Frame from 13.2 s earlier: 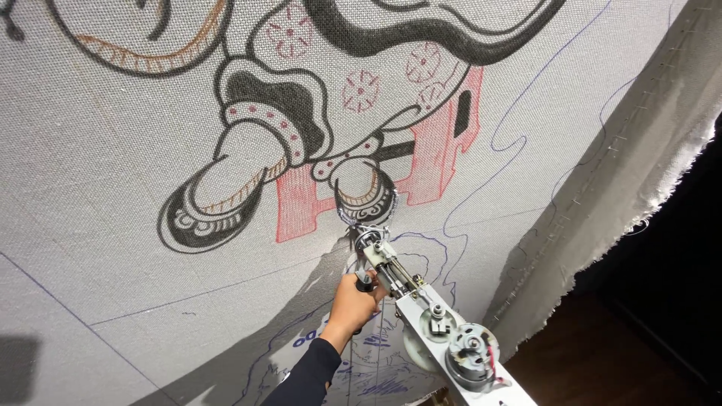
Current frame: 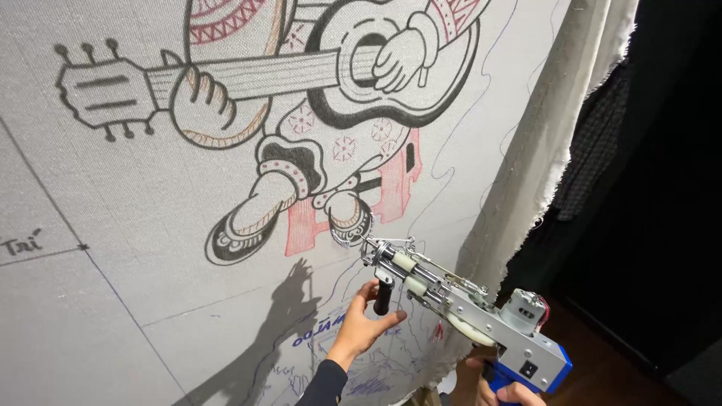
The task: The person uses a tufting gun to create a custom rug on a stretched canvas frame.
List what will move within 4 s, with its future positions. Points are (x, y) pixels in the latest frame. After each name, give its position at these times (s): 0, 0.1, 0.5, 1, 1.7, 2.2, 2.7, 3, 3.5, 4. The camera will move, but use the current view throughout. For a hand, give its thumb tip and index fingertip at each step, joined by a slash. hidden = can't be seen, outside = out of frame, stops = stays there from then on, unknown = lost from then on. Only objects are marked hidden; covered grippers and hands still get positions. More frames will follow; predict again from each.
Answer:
silver and blue tufting gun: (468, 316) (469, 324) (466, 325) (465, 330) (474, 334) (454, 329) (457, 330) (451, 326) (438, 332) (452, 334)
left hand: (401, 316)/(377, 281) (406, 321)/(391, 296) (402, 313)/(393, 305) (401, 318)/(401, 321) (406, 322)/(402, 327) (393, 313)/(384, 319) (399, 316)/(397, 311) (397, 309)/(388, 293) (382, 306)/(383, 319) (389, 308)/(385, 300)

